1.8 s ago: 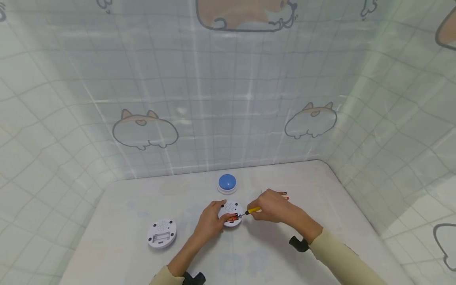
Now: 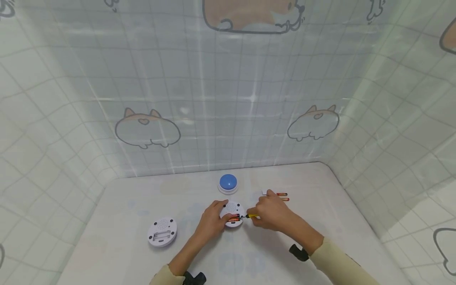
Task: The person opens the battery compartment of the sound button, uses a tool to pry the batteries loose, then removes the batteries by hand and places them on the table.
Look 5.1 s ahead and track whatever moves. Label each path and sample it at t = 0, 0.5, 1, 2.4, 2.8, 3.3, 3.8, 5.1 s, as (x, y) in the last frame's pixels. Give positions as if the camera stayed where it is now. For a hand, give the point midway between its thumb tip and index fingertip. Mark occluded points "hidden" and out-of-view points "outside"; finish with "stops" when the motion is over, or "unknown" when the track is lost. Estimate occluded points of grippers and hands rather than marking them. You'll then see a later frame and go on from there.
yellow-handled screwdriver: (251, 216) (250, 218) (253, 215) (255, 214) (260, 212) (268, 217) (266, 223) (266, 224)
right hand: (245, 220) (244, 221) (247, 219) (249, 218) (256, 215) (266, 222) (264, 227) (262, 226)

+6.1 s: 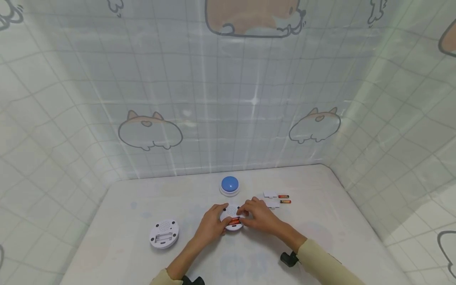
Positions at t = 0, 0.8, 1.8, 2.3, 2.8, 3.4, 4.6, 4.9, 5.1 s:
orange and black battery: (234, 219) (234, 219) (258, 211) (281, 209) (286, 210) stops
right hand: (233, 220) (233, 220) (257, 213) (281, 211) (287, 210) (287, 210) (250, 217) (236, 224) (233, 226)

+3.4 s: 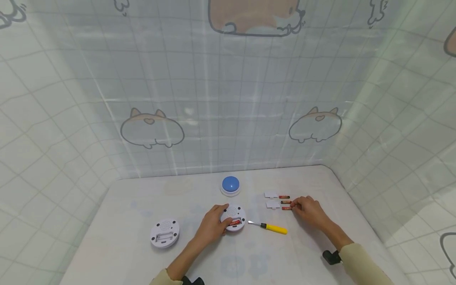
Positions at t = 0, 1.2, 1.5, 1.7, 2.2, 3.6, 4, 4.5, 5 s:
white round sound button: (234, 218) (234, 218) (234, 217) (234, 218) (234, 220) (191, 210) (182, 208) stops
orange and black battery: (236, 223) (236, 223) (236, 223) (235, 223) (236, 225) (292, 219) stops
left hand: (224, 214) (226, 215) (227, 217) (227, 220) (228, 221) (181, 215) (172, 213) stops
right hand: (288, 210) (250, 216) (236, 223) (233, 225) (233, 228) (292, 221) (293, 222) (291, 221) (288, 219)

